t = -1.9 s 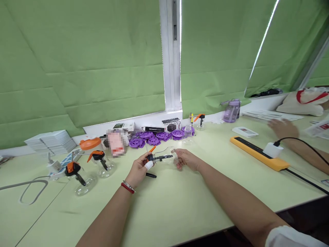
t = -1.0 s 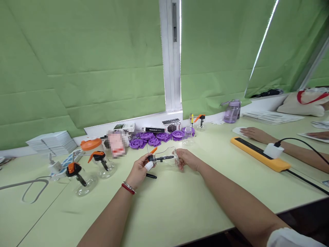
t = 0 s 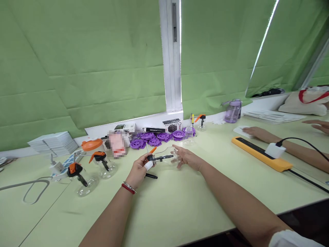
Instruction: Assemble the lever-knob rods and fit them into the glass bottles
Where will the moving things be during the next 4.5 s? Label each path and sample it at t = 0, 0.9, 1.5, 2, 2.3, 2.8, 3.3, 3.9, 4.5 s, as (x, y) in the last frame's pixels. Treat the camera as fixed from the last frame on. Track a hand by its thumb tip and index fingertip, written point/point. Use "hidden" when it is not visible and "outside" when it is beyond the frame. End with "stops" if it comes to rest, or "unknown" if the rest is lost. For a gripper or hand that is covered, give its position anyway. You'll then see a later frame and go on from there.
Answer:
clear spray bottle with orange and black pump: (163, 158) (163, 157) (162, 158) (150, 160) (120, 158) (121, 162) (120, 164) (108, 164) (112, 167)
left hand: (154, 162)/(153, 154) (152, 160)/(152, 154) (152, 162)/(152, 153) (146, 158)/(134, 145) (125, 154)/(111, 144) (125, 155)/(113, 148) (123, 159)/(112, 156) (117, 158)/(107, 155) (148, 172)/(149, 163)
right hand: (177, 151)/(171, 148) (175, 158)/(172, 143) (175, 155)/(171, 147) (169, 167)/(164, 155) (175, 154)/(175, 145) (181, 149)/(183, 143) (177, 157)/(176, 151) (180, 154)/(180, 152) (184, 146)/(196, 139)

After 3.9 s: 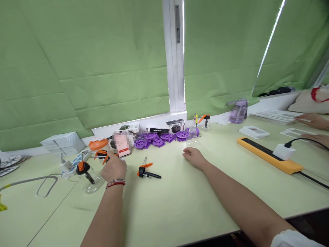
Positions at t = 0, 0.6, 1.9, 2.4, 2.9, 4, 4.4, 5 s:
black pump rod with orange lever: (147, 173) (150, 172) (155, 160) (152, 154) (150, 153) (159, 157) stops
clear glass bottle: (191, 139) (191, 139) (184, 140) (176, 142) (174, 146) (168, 150) stops
left hand: (122, 157)/(112, 155) (152, 172)/(153, 163) (159, 164)/(155, 157) (155, 156)/(151, 151) (152, 154)/(148, 150) (159, 160)/(158, 153) stops
right hand: (183, 154)/(184, 152) (188, 147)/(200, 139) (186, 149)/(192, 140) (181, 152)/(183, 141) (185, 139)/(185, 142) (174, 147)/(174, 147) (174, 155)/(174, 145) (176, 161)/(174, 146)

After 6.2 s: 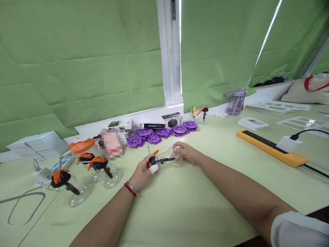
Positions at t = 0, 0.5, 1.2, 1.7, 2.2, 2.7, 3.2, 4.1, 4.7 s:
right hand: (173, 150)/(173, 149) (174, 143)/(173, 152) (176, 164)/(170, 144) (176, 165)/(170, 145) (173, 145)/(171, 156) (173, 153)/(168, 141) (172, 146)/(168, 149) (174, 144)/(169, 153) (174, 152)/(168, 148)

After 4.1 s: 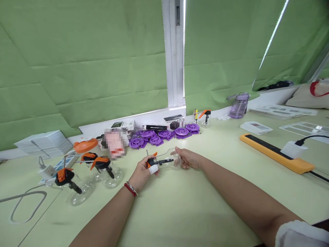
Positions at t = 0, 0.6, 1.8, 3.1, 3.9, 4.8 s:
left hand: (159, 166)/(157, 158) (157, 165)/(155, 157) (159, 168)/(157, 159) (158, 167)/(156, 159) (160, 168)/(158, 158) (147, 155)/(151, 153)
right hand: (175, 146)/(171, 155) (176, 154)/(170, 150) (178, 144)/(176, 161) (175, 146)/(171, 154) (176, 152)/(171, 153) (175, 159)/(170, 148)

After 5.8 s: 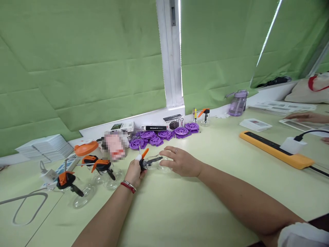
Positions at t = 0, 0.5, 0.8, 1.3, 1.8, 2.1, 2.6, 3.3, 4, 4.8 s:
right hand: (173, 163)/(161, 164) (173, 164)/(161, 164) (170, 177)/(161, 161) (166, 162)/(166, 158) (172, 147)/(170, 164) (169, 156)/(168, 156) (172, 169)/(165, 150) (172, 146)/(168, 151) (171, 148)/(170, 165) (171, 148)/(172, 166)

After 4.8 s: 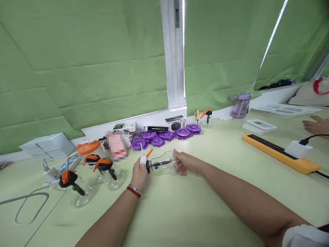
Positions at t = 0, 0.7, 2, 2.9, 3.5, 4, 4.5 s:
right hand: (174, 149)/(174, 167) (172, 151)/(173, 162) (174, 157)/(169, 152) (173, 152)/(170, 157) (172, 155)/(169, 160) (173, 169)/(167, 147) (171, 154)/(168, 160)

